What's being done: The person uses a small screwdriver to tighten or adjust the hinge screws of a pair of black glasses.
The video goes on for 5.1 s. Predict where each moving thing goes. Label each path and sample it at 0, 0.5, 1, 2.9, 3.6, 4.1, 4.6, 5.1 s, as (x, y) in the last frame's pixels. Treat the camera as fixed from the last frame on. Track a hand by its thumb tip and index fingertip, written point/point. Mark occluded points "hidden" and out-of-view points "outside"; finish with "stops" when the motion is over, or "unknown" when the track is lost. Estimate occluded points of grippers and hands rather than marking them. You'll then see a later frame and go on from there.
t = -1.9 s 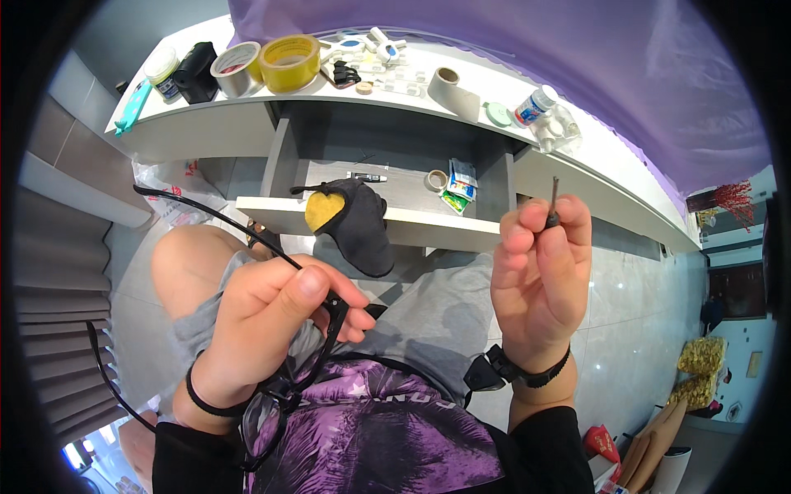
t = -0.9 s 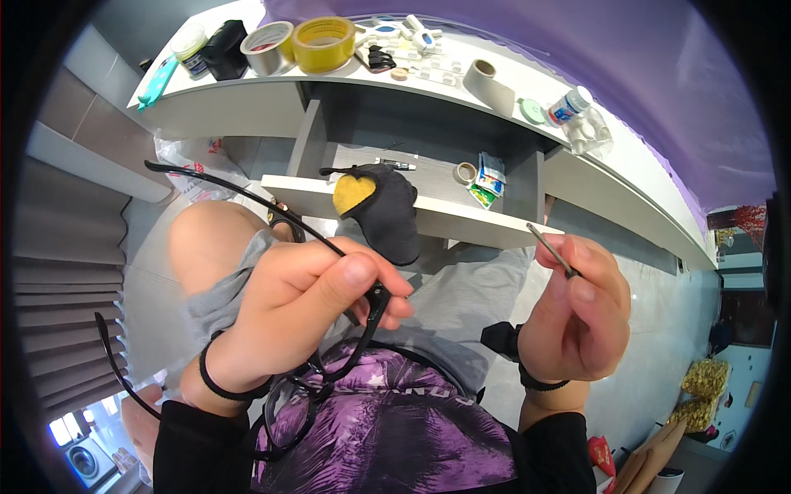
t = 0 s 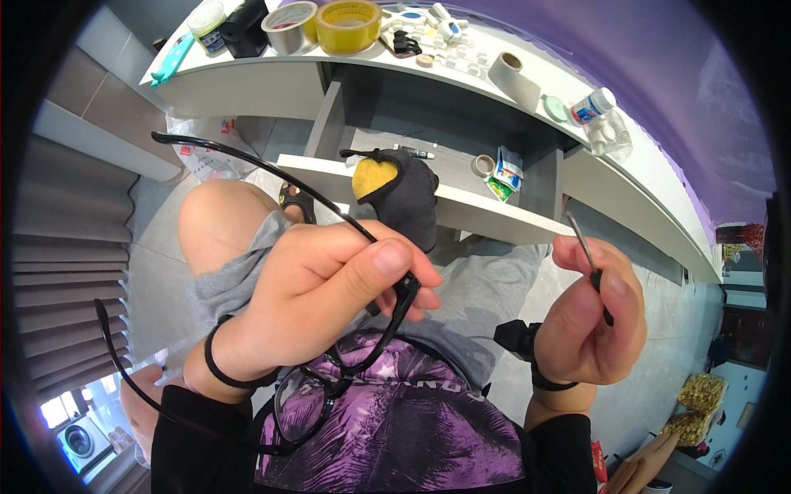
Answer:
black-framed glasses: (335, 385) (335, 384) (337, 383) (355, 362) (360, 391) (360, 397) (359, 402) (356, 406)
small black-handled screwdriver: (595, 274) (595, 277) (591, 277) (493, 268) (486, 306) (481, 311) (484, 321) (477, 332)
left hand: (394, 248)/(429, 276) (401, 250)/(432, 278) (404, 243)/(438, 276) (410, 232)/(402, 257) (391, 293)/(414, 278) (370, 301)/(389, 280) (367, 309)/(386, 292) (378, 323)/(390, 302)
right hand: (568, 278)/(594, 274) (572, 292)/(598, 272) (571, 303)/(596, 265) (497, 279)/(501, 257) (486, 318)/(498, 291) (478, 324)/(492, 291) (480, 331)/(495, 300) (471, 345)/(480, 314)

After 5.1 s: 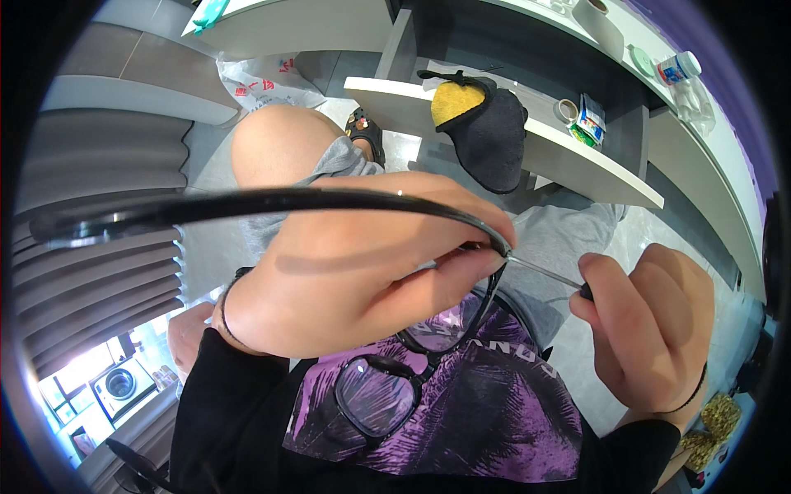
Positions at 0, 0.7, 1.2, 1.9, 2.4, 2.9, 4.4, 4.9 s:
black-framed glasses: (429, 367) (432, 388) (442, 384) (448, 363) (445, 371) (446, 384) (457, 356) (452, 375)
small black-handled screwdriver: (585, 290) (587, 314) (573, 290) (589, 262) (583, 270) (582, 292) (598, 265) (575, 295)
left hand: (472, 263)/(490, 238) (480, 288)/(496, 260) (472, 281)/(491, 258) (476, 242)/(500, 218) (481, 249)/(508, 228) (495, 275)/(516, 253) (504, 251)/(513, 225) (509, 286)/(520, 247)
right hand: (572, 305)/(594, 269) (575, 330)/(598, 306) (576, 312)/(588, 316) (582, 287)/(594, 267) (604, 280)/(607, 244) (580, 306)/(598, 275) (602, 282)/(613, 252) (591, 309)/(602, 269)

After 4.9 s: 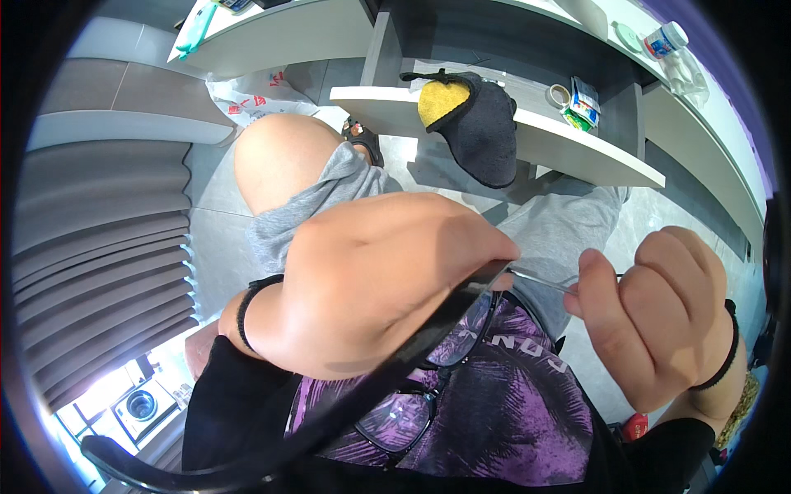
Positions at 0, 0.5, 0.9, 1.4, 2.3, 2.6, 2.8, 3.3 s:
black-framed glasses: (441, 379) (446, 362) (447, 355) (443, 359) (449, 303) (460, 293) (476, 279) (513, 272)
small black-handled screwdriver: (566, 289) (565, 291) (559, 272) (545, 268) (556, 178) (554, 228) (559, 223) (500, 100)
left hand: (493, 287)/(500, 248) (447, 275)/(492, 249) (465, 272)/(486, 243) (467, 278)/(489, 244) (480, 216)/(504, 162) (495, 246)/(521, 179) (470, 259)/(499, 140) (481, 247)/(521, 239)
right hand: (586, 301)/(590, 262) (574, 305)/(582, 295) (571, 284)/(579, 300) (558, 264)/(583, 315) (545, 211)/(503, 165) (473, 302)/(444, 141) (479, 292)/(456, 173) (528, 213)/(485, 138)

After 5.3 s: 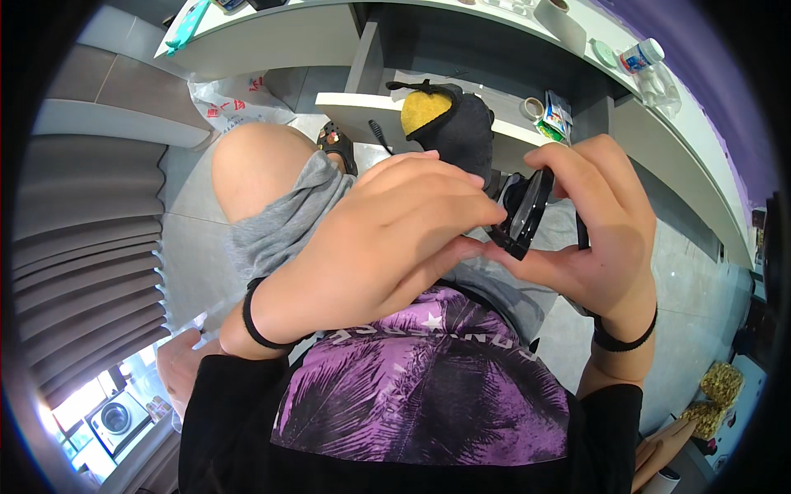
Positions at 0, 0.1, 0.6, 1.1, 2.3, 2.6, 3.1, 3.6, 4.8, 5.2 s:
black-framed glasses: (522, 216) (516, 223) (511, 222) (520, 213) (472, 129) (476, 218) (441, 184) (445, 206) (512, 273) (473, 173)
small black-handled screwdriver: (580, 222) (575, 229) (546, 156) (544, 186) (557, 107) (502, 144) (529, 179) (561, 188) hidden (579, 159)
left hand: (442, 242)/(490, 213) (445, 242)/(486, 220) (416, 234)/(437, 214) (432, 185)/(432, 156) (362, 194)/(375, 158) (459, 228)/(458, 89) (475, 210)/(471, 104) (468, 220)/(473, 117) (482, 225)/(515, 228) (455, 196)/(478, 198)
right hand: (506, 239)/(536, 160) (504, 242)/(532, 164) (518, 259)/(537, 181) (509, 252)/(524, 138) (548, 139)/(542, 139) (508, 184)/(510, 168) (518, 215)/(517, 182) (538, 178)/(540, 157) (574, 178)/(541, 146) (594, 196)/(555, 162)

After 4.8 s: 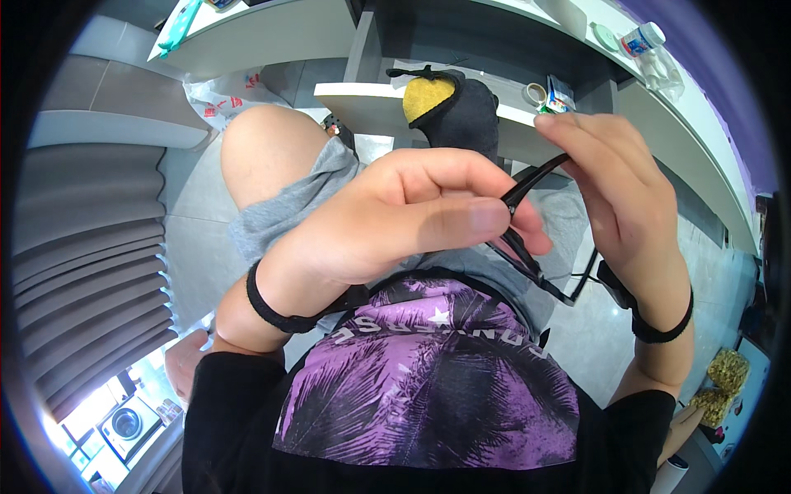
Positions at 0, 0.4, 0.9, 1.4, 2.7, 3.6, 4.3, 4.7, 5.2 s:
black-framed glasses: (525, 259) (481, 156) (494, 199) (488, 177) (460, 168) (459, 136) (483, 130) (483, 122) (466, 183)
small black-handled screwdriver: hidden (590, 140) (531, 200) (545, 215) (540, 230) (539, 203) (537, 171) (540, 159) (604, 168)
left hand: (495, 209)/(527, 212) (463, 181)/(487, 182) (421, 158)/(441, 190) (420, 172)/(440, 182) (450, 178)/(452, 192) (462, 150)/(449, 172) (475, 153)/(453, 149) (478, 140)/(457, 134) (395, 62)/(438, 125)
right hand: (584, 160)/(550, 127) (605, 178)/(566, 142) (579, 219)/(566, 202) (565, 230)/(566, 203) (563, 238)/(554, 202) (544, 217)/(545, 200) (552, 157)/(548, 204) (548, 148)/(546, 200) (627, 185)/(626, 143)

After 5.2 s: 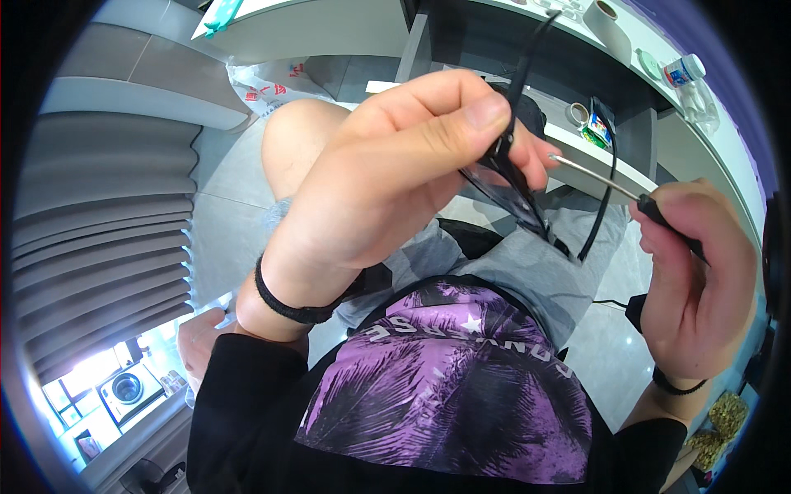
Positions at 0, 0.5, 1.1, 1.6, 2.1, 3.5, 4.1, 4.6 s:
black-framed glasses: (525, 204) (519, 237) (519, 244) (529, 250) (532, 231) (554, 163) (516, 253) (511, 289)
small black-handled screwdriver: (644, 203) (633, 233) (605, 226) (594, 228) (596, 218) (601, 205) (661, 210) (645, 234)
left hand: (472, 78)/(503, 144) (518, 118)/(513, 194) (528, 140)/(524, 202) (544, 152)/(529, 200) (551, 157)/(530, 195) (547, 184)/(526, 174) (482, 99)/(499, 171) (497, 120)/(498, 212)
right hand: (662, 220)/(667, 182) (659, 247)/(644, 217) (618, 269)/(613, 200) (625, 246)/(604, 212) (623, 224)/(610, 201) (610, 213)/(607, 204) (671, 221)/(666, 152) (672, 242)/(667, 186)

